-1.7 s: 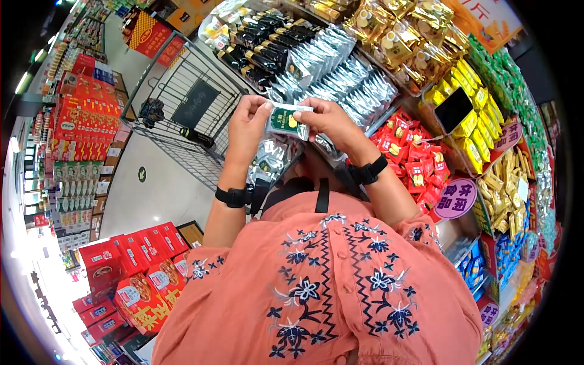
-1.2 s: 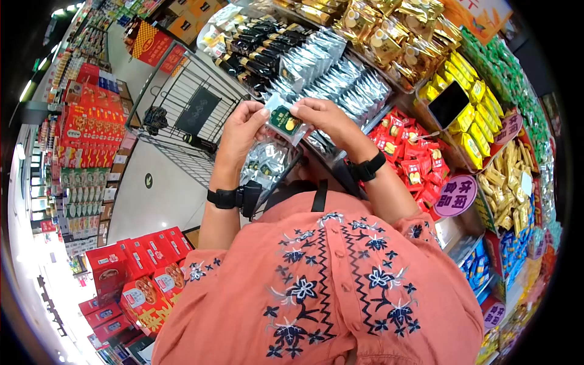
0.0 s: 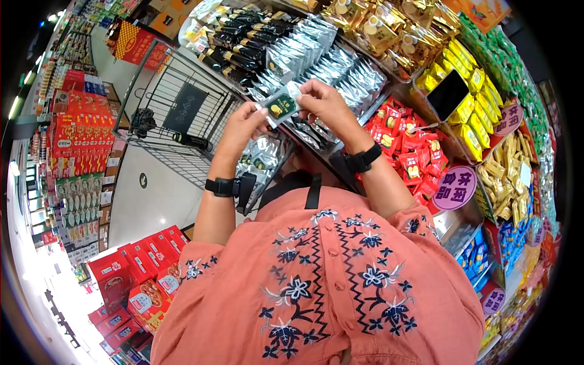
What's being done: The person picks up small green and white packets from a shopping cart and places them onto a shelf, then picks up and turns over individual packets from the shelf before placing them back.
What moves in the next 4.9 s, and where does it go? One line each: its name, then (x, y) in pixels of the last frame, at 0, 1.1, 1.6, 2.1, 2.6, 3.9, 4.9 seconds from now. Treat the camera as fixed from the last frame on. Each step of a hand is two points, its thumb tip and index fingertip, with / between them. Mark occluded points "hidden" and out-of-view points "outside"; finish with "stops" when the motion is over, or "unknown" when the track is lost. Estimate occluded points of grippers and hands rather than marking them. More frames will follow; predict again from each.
green and white snack packet: (281, 105) (275, 75) stops
green and white snack packet: hidden hidden hidden hidden hidden (250, 167) (257, 112)
left hand: (266, 110)/(266, 114) (262, 61)/(261, 61) (280, 76)/(262, 61) (279, 74)/(262, 61) (234, 120)/(230, 121) (241, 166)/(240, 167) (237, 119)/(241, 113)
right hand: (297, 97)/(299, 99) (286, 79)/(292, 81) (287, 80)/(294, 82) (286, 80)/(294, 83) (266, 109)/(261, 110) (261, 150)/(261, 152) (274, 108)/(272, 104)

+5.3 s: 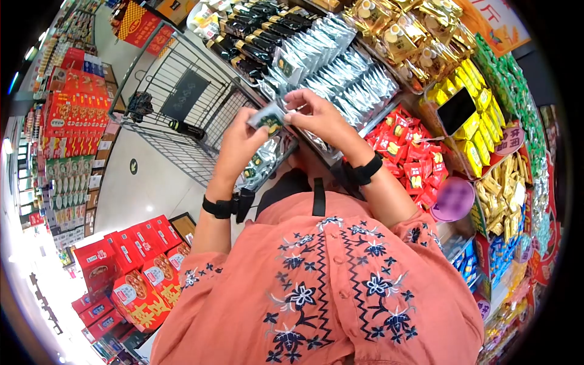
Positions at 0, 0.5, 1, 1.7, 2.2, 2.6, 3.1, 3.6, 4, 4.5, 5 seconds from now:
green and white snack packet: (269, 120) (280, 92) (279, 70) stops
left hand: (267, 129)/(263, 117) (269, 97)/(268, 90) (267, 57)/(270, 54) (271, 58)/(266, 50) (283, 79)/(270, 63) (258, 84)/(252, 76) (258, 95)/(253, 85) (232, 141)/(230, 143) (252, 154)/(248, 149) (258, 159)/(254, 154) (241, 130)/(244, 117)
right hand: (288, 116)/(286, 101) (294, 92)/(295, 92) (293, 80)/(299, 82) (292, 81)/(300, 84) (291, 82)/(300, 85) (296, 83)/(304, 87) (296, 87)/(302, 90) (259, 153)/(259, 148) (267, 159)/(269, 155) (262, 156)/(266, 153) (249, 122)/(252, 116)

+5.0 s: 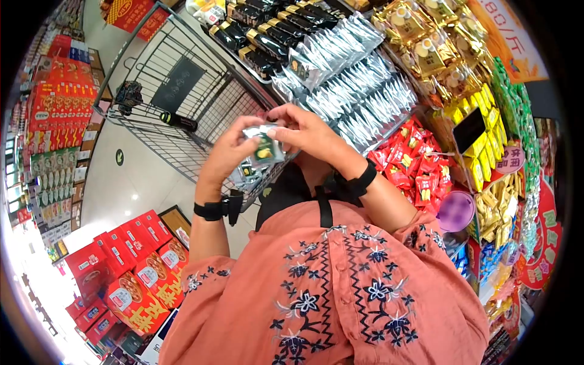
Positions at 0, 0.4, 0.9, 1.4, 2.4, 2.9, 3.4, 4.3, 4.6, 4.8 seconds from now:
green and white snack packet: (264, 146) (295, 117) (298, 71) stops
green and white snack packet: hidden hidden hidden hidden hidden hidden hidden (245, 116) (293, 118) (309, 123)
left hand: (259, 139)/(262, 122) (283, 134)/(283, 128) (278, 64)/(276, 63) (281, 66)/(274, 61) (299, 83)/(284, 64) (242, 111)/(232, 105) (233, 163)/(235, 157) (242, 130)/(234, 129) (303, 149)/(298, 136) (287, 136)/(279, 120)
right hand: (272, 132)/(272, 122) (315, 110)/(312, 111) (317, 81)/(323, 81) (312, 82)/(322, 85) (311, 84)/(323, 88) (304, 103)/(311, 106) (273, 140)/(275, 139) (267, 125)/(261, 125) (303, 124)/(291, 119) (323, 129)/(311, 123)

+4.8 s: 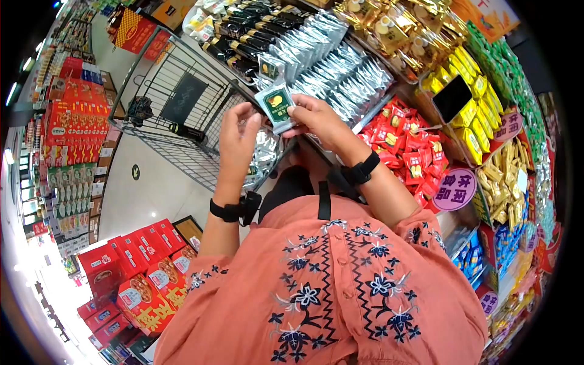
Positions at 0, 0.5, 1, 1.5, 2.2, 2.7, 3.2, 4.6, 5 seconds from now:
green and white snack packet: (276, 106) (283, 111) (279, 84) (273, 78) (271, 77) (272, 77) (270, 78) (271, 73) (273, 74)
left hand: (256, 118)/(250, 106) (267, 105)/(271, 105) (253, 82)/(255, 79) (258, 82)/(255, 76) (256, 80)/(255, 77) (259, 80)/(258, 77) (254, 79)/(250, 70) (267, 78)/(256, 59) (274, 80)/(256, 56)
right hand: (288, 109)/(279, 107) (292, 108)/(291, 112) (282, 87)/(287, 85) (272, 81)/(277, 74) (269, 82)/(274, 75) (270, 82)/(275, 75) (269, 82)/(277, 75) (284, 70)/(287, 68) (290, 65)/(293, 65)

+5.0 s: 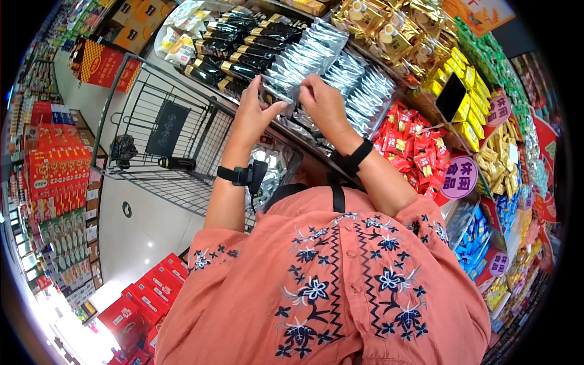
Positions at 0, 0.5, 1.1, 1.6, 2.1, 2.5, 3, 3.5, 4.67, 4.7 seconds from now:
left hand: (285, 105)/(257, 79) (282, 102)/(258, 76) (279, 101)/(255, 78) (278, 99)/(256, 78) (258, 110)/(245, 99) (267, 110)/(254, 101) (268, 110)/(255, 101) (282, 119)/(256, 101) (269, 111)/(255, 104) (270, 111)/(255, 104)
right hand: (302, 88)/(304, 86) (304, 88)/(307, 86) (300, 90)/(304, 84) (303, 91)/(305, 88) (309, 93)/(312, 88) (304, 98)/(307, 92) (298, 105)/(300, 100) (301, 106)/(303, 101) (305, 109)/(306, 104) (305, 109)/(306, 104)

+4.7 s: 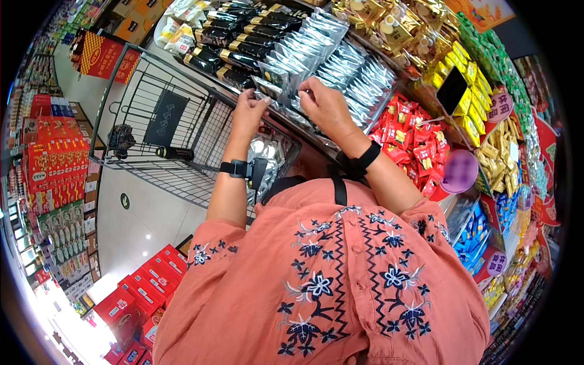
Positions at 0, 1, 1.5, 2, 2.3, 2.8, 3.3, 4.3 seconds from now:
green and white snack packet: (267, 90) (274, 79) (272, 87) (270, 88) (268, 88) (271, 88) (258, 84) (299, 87)
left hand: (268, 99)/(253, 92) (276, 85)/(260, 66) (274, 86)/(256, 66) (269, 90)/(256, 73) (267, 93)/(256, 78) (263, 89)/(259, 76) (239, 76)/(243, 69) (281, 75)/(283, 71)
right hand: (303, 95)/(304, 91) (291, 86)/(294, 78) (302, 79)/(302, 76) (312, 78)/(313, 75) (309, 81)/(310, 76) (309, 82)/(310, 78) (311, 82)/(312, 78) (311, 90)/(313, 81)

